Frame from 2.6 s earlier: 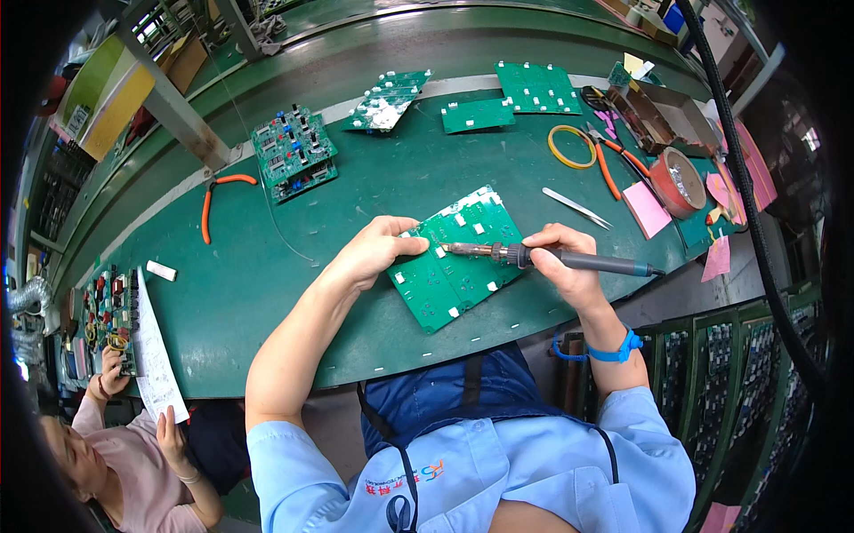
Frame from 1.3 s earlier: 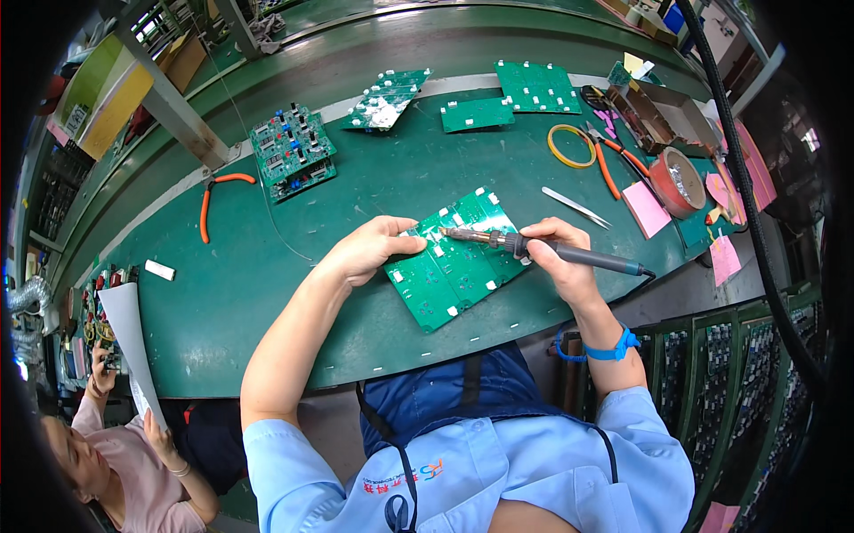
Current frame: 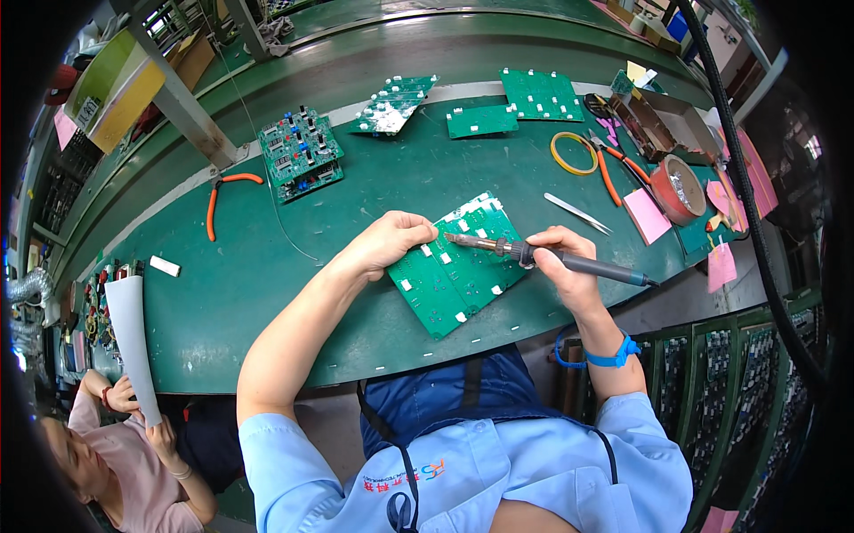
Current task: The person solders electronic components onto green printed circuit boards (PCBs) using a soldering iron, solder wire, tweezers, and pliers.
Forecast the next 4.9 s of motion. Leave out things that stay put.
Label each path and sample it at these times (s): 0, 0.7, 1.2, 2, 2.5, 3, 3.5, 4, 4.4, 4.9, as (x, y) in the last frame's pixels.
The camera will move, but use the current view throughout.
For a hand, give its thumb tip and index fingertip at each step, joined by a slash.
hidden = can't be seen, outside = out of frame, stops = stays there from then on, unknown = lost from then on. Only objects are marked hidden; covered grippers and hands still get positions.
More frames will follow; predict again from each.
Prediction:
green circuit board: (460, 265) (461, 265) (462, 266) (463, 267) (463, 266) (450, 241) (442, 228) (437, 239) (434, 242) (405, 255)
grey soldering iron: (544, 257) (543, 256) (542, 261) (548, 269) (551, 267) (622, 242) (700, 238) (698, 246) (696, 251) (620, 239)
left hand: (437, 231)/(440, 244) (441, 233)/(443, 243) (442, 234)/(444, 245) (442, 235)/(442, 245) (441, 236)/(442, 246) (421, 215)/(423, 222) (413, 256)/(421, 235) (419, 279)/(422, 243) (415, 284)/(416, 238) (383, 301)/(374, 249)
right hand: (535, 253)/(530, 242) (532, 254)/(528, 241) (532, 261)/(530, 247) (541, 267)/(536, 256) (545, 264)/(540, 253) (633, 237)/(626, 226) (696, 221)/(700, 214) (693, 225)/(697, 217) (690, 229)/(696, 222) (605, 234)/(610, 212)

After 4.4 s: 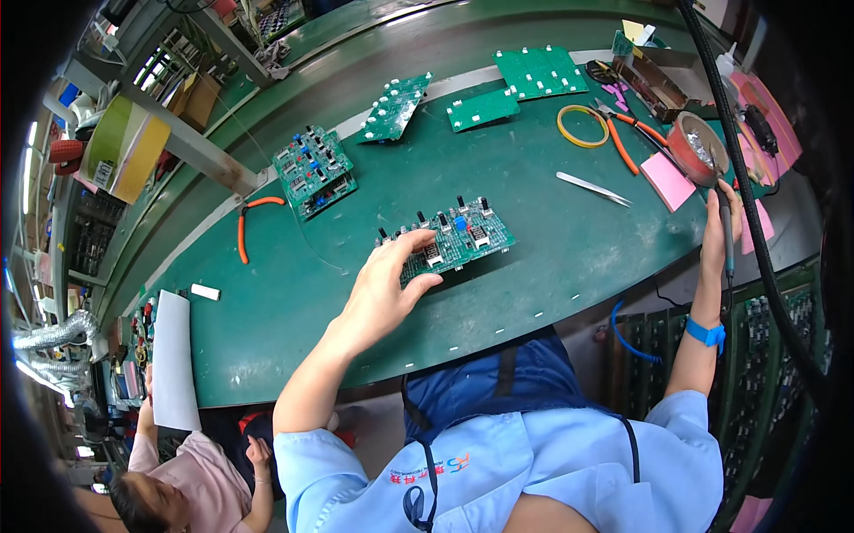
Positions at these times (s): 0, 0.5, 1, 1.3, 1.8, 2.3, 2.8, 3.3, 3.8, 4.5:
green circuit board: (447, 239) (420, 255) (484, 227) (491, 218) (495, 203) (411, 185) stops
grey soldering iron: (723, 213) (635, 211) (573, 219) (576, 223) (569, 212) (567, 217) (530, 227) (495, 256) (490, 248) (484, 248)
left hand: (434, 282)/(428, 238) (404, 302)/(390, 254) (459, 279)/(449, 235) (468, 266)/(470, 222) (489, 244)/(470, 195) (400, 198)/(396, 184) (403, 212)/(377, 170) (398, 205)/(382, 171) (398, 202)/(381, 168) (401, 205)/(373, 163)
right hand: (715, 190)/(719, 181) (619, 208)/(622, 183) (535, 242)/(554, 200) (536, 234)/(568, 199) (526, 217)/(560, 184) (548, 240)/(550, 192) (523, 249)/(508, 231) (494, 267)/(477, 258) stops

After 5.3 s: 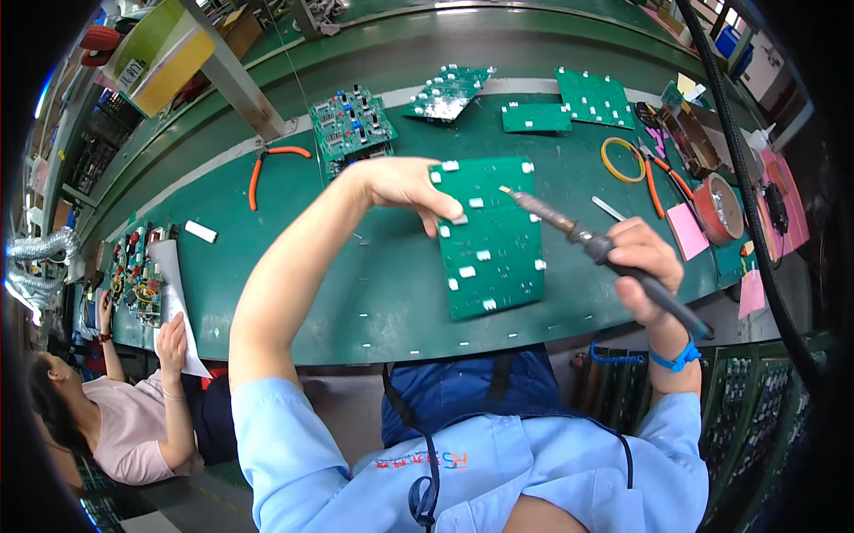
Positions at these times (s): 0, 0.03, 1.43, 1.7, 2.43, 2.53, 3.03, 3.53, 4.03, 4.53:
green circuit board: (490, 237) (492, 250) stops
grey soldering iron: (607, 252) (615, 255) (553, 165) (539, 162) (523, 171) (522, 172) (516, 174) (522, 174) (530, 174) (617, 152)
thin solder wire: (318, 160) (318, 160) (351, 188) (320, 221) (329, 218) (327, 220) (324, 234) (326, 235) (322, 234) (314, 223)
left hand: (461, 210)/(468, 200) (468, 221)/(475, 213) (469, 369)/(483, 359) (438, 280)/(439, 272) (442, 274)/(445, 268) (443, 274)/(445, 268) (450, 274)/(449, 268) (453, 273)/(450, 266) (439, 268)/(440, 263) (434, 213)/(438, 202)
right hand: (604, 288)/(606, 255) (619, 285)/(618, 254) (521, 165)/(532, 182) (509, 167)/(522, 182) (493, 182)/(503, 193) (492, 182)/(502, 193) (491, 182)/(505, 194) (498, 182)/(512, 191) (504, 177)/(516, 189) (610, 141)/(604, 147)

